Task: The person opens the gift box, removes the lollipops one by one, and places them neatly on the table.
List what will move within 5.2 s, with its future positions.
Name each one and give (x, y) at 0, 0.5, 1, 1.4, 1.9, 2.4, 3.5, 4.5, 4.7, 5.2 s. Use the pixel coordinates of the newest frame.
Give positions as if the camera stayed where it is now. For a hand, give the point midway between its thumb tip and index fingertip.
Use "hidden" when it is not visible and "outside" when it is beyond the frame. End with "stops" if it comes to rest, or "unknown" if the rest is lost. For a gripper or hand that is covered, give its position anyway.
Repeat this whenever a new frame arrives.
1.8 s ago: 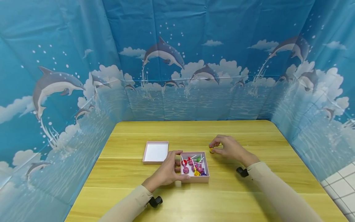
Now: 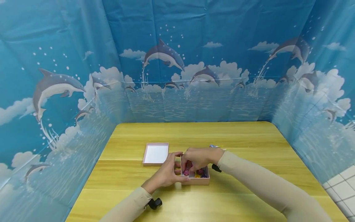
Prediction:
pink lollipop: (186, 173) (186, 173) (189, 174) (188, 173) (187, 169) (187, 165) (196, 158) (208, 153) (210, 154) (212, 155)
right hand: (191, 173) (192, 175) (193, 176) (192, 173) (192, 169) (190, 166) (199, 159) (211, 154) (213, 154) (216, 156)

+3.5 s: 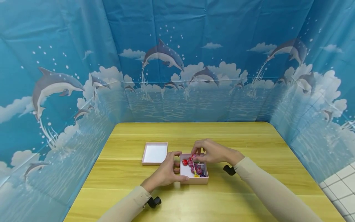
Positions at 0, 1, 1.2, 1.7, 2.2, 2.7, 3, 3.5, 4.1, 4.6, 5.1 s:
pink lollipop: (195, 157) (207, 153) (209, 153) (211, 155) (212, 156) (213, 156) (212, 156) (212, 156) hidden hidden hidden
right hand: (198, 158) (210, 153) (212, 154) (215, 155) (217, 157) (217, 158) (216, 158) (216, 157) (216, 155) (211, 154) (201, 156)

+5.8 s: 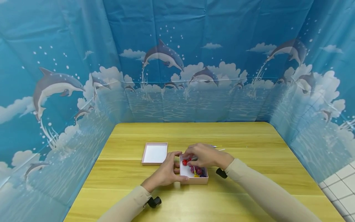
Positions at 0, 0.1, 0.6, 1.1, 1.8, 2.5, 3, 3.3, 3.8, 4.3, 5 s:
red lollipop: (185, 163) (185, 163) (185, 164) (186, 167) (187, 169) (187, 170) (187, 169) (186, 167) (186, 164) (187, 161) (189, 158)
right hand: (191, 161) (190, 161) (190, 167) (190, 169) (190, 169) (192, 171) (191, 170) (191, 169) (190, 165) (191, 162) (194, 159)

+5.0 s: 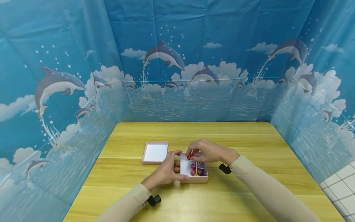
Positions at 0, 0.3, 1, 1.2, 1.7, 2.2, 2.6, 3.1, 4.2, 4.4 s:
red lollipop: (189, 157) (191, 155) (197, 153) (199, 152) (203, 153) (207, 154) (210, 155) (212, 157) (212, 161) (212, 161)
right hand: (194, 158) (196, 157) (202, 154) (204, 154) (208, 154) (212, 155) (214, 156) (217, 157) (218, 161) (218, 161)

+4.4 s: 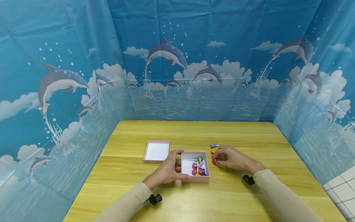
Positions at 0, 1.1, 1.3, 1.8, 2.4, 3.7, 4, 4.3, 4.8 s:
right hand: (220, 161) (221, 160) (221, 160) (222, 159) (211, 157) (196, 174) (197, 174) (196, 173) (195, 168)

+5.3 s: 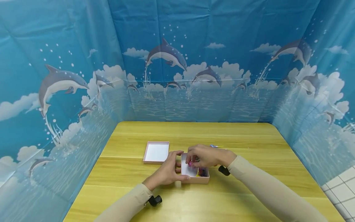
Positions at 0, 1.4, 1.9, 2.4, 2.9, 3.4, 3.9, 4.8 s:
pink lollipop: (190, 164) (197, 157) (202, 158) (207, 158) (213, 160) (216, 162) (216, 164) (216, 167)
right hand: (195, 166) (200, 159) (205, 159) (211, 159) (216, 160) (220, 162) (220, 165) (220, 167)

